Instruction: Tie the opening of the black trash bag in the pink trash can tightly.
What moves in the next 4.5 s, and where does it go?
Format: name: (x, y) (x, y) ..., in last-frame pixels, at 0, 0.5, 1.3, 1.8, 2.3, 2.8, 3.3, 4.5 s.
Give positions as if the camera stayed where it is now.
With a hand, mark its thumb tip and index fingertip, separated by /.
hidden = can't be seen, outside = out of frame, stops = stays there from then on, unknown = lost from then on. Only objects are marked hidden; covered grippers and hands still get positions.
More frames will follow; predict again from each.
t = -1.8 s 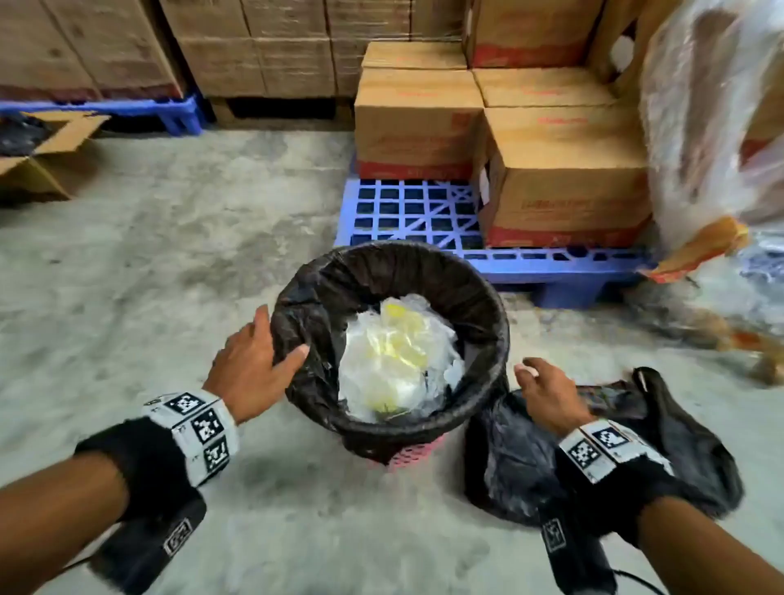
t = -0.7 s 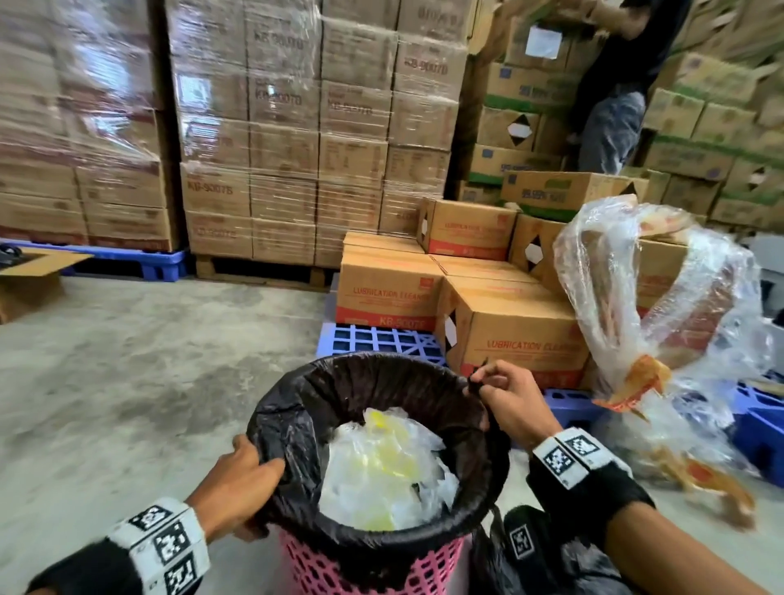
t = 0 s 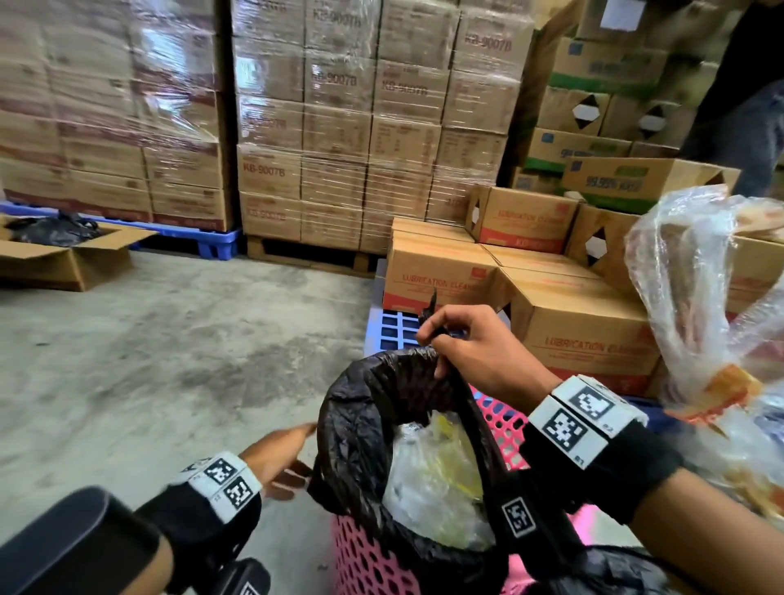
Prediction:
filled black trash bag: (410, 466) (417, 477) (471, 480) (478, 487) (475, 498) (461, 489) (458, 500) (468, 491)
left hand: (321, 423)/(316, 454) (302, 439)/(300, 442) (488, 338)/(475, 376) (444, 378)/(451, 386) (487, 379)/(482, 428) (444, 376)/(439, 397) (442, 393)/(437, 415) (439, 384)/(452, 384)
right hand: (437, 336)/(423, 343) (447, 348)/(426, 360) (478, 390)/(487, 405) (496, 402)/(525, 413) (496, 333)/(493, 344) (440, 413)/(464, 419) (445, 423)/(455, 432) (464, 436)/(472, 409)

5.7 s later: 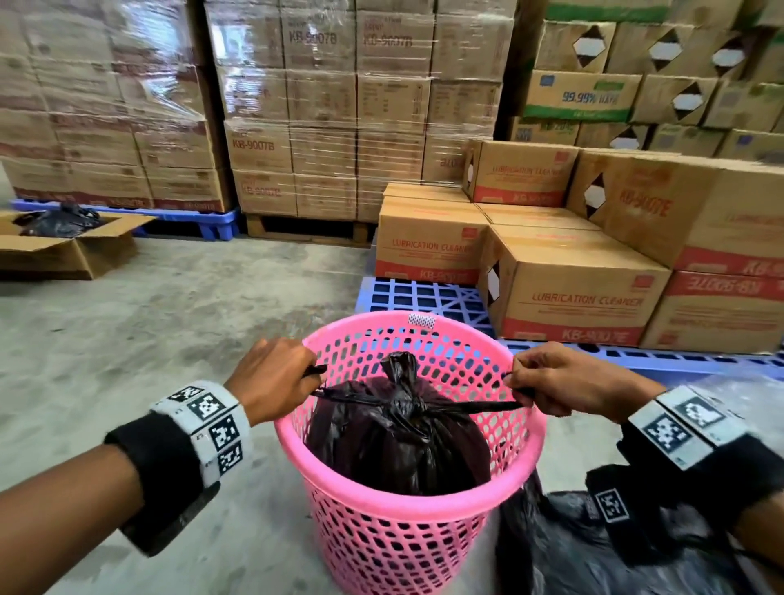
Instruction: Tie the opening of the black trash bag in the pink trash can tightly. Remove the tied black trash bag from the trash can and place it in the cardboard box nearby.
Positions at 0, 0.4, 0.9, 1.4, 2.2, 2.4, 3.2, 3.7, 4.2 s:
filled black trash bag: (399, 436) (389, 434) (401, 432) (402, 433) (406, 425) (409, 426) (375, 433) (395, 321) hidden
left hand: (323, 372)/(308, 374) (390, 353)/(404, 359) (395, 363)/(378, 380) (392, 369)/(383, 369) (383, 366)/(395, 364) (375, 357)/(380, 370) (362, 368)/(368, 358) (368, 310)/(370, 304) outside
right hand: (505, 379)/(527, 399) (379, 324)/(394, 345) (398, 383)/(386, 395) (397, 382)/(394, 390) (388, 359)/(414, 391) (423, 365)/(450, 381) (415, 508)/(400, 494) (414, 506)/(394, 505) (581, 4)/(570, 52)

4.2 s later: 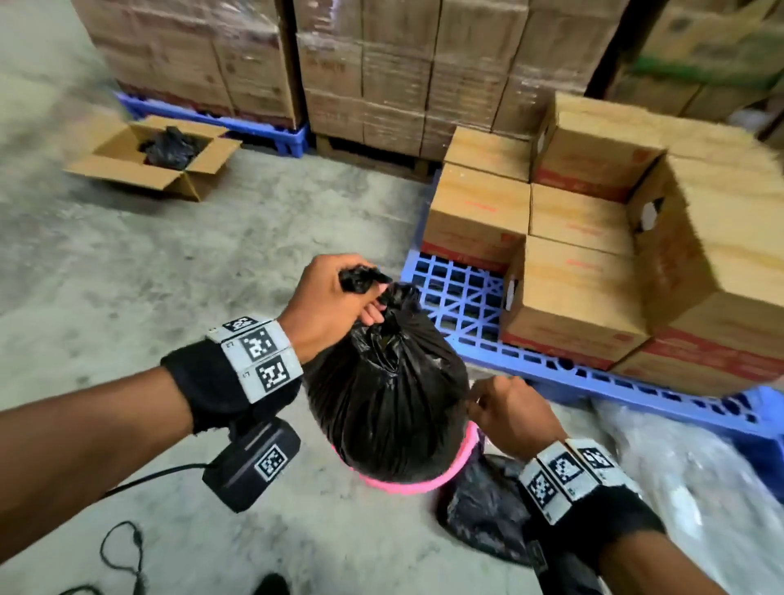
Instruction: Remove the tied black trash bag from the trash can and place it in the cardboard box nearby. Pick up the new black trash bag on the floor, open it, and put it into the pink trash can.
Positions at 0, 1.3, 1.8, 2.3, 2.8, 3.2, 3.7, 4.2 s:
filled black trash bag: (388, 393) outside (31, 89) (100, 102) (125, 128) (118, 127) stops
left hand: (382, 291)/(386, 292) outside outside (47, 30)/(40, 16) (83, 74)/(87, 80) outside outside (262, 115)/(331, 122)
right hand: (468, 408)/(466, 411) outside outside (95, 17)/(108, 20) (113, 25)/(124, 27) outside outside (279, 184)/(326, 183)

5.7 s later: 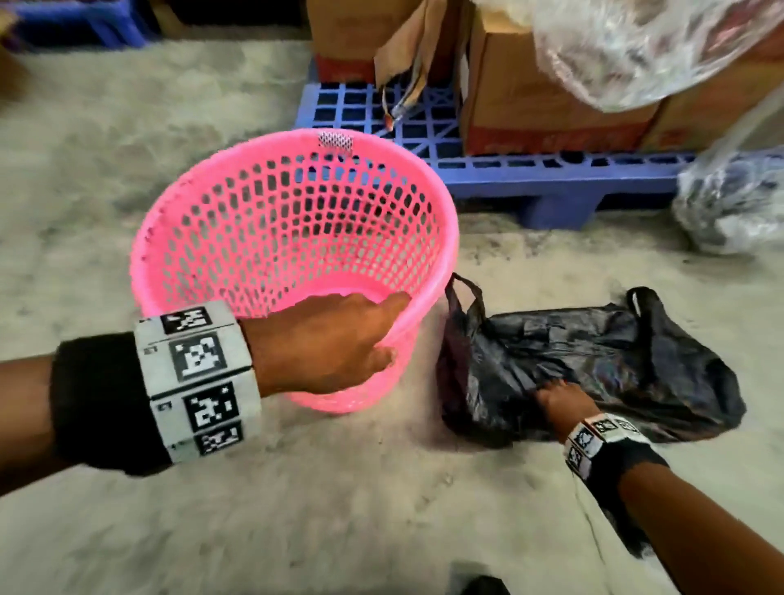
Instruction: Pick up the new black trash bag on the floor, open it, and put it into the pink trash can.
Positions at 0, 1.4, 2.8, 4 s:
empty black trash bag: (582, 368) (386, 233) (447, 206) (344, 198)
pink mesh trash can: (306, 264) (166, 373) stops
left hand: (400, 349)/(410, 299) (154, 214)/(114, 147) (241, 255)/(240, 233) (67, 68)/(44, 51)
right hand: (531, 416)/(529, 396) (347, 127)/(375, 134) outside (384, 94)/(369, 39)

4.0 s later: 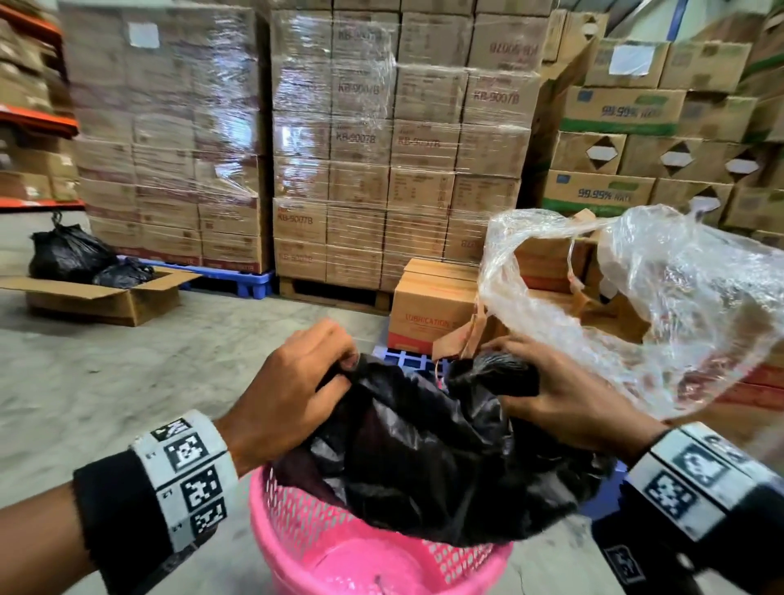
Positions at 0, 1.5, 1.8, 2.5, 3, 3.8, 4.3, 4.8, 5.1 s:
empty black trash bag: (435, 454) (376, 446) (367, 461) (371, 483) (379, 455) (389, 482) (403, 498) (378, 518) (386, 534)
left hand: (348, 375)/(348, 371) (390, 414)/(382, 370) (334, 402)/(345, 377) (314, 403)/(315, 385) (251, 382)/(243, 337) (294, 445)/(303, 397) (318, 478)/(310, 461) (286, 572)/(282, 523) (321, 525)/(303, 521)
right hand: (486, 405)/(478, 375) (399, 331)/(382, 362) (413, 447)/(418, 405) (461, 456)/(466, 444) (483, 406)/(510, 414) (484, 441)/(521, 433) (519, 385)/(525, 403) (438, 491)/(426, 486) (438, 521)/(481, 534)

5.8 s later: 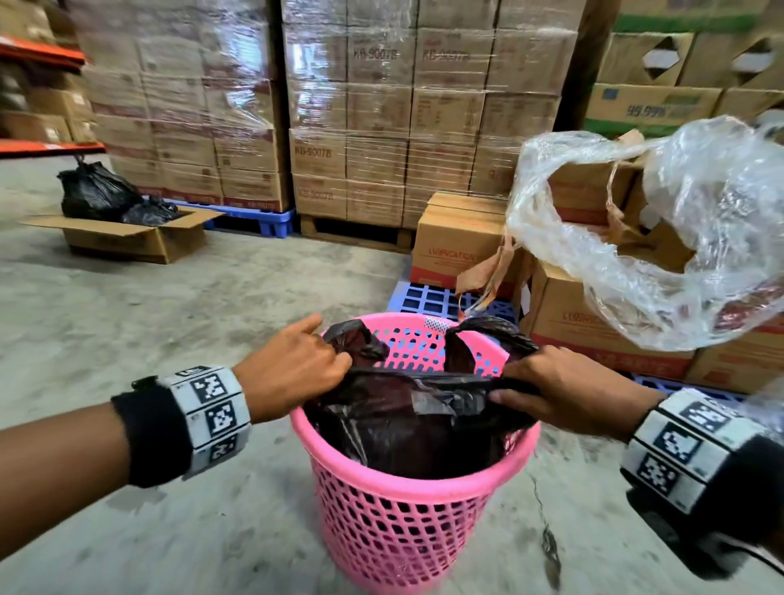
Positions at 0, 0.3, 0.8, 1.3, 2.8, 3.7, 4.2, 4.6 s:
empty black trash bag: (414, 417) (416, 419) (414, 444) (410, 451) (423, 422) (415, 398) (413, 404) (413, 394)
left hand: (313, 370)/(311, 379) (324, 396)/(347, 379) (300, 489)/(299, 472) (282, 494)/(261, 501) (323, 339)/(322, 341) (346, 320)/(351, 290) (351, 348)/(383, 308) (335, 352)/(372, 299)
right hand: (490, 396)/(515, 402) (495, 387)/(520, 394) (512, 485)/(536, 493) (530, 462)/(550, 487) (517, 345)/(535, 356) (512, 333)/(535, 349) (509, 383)/(511, 373) (528, 362)/(542, 353)

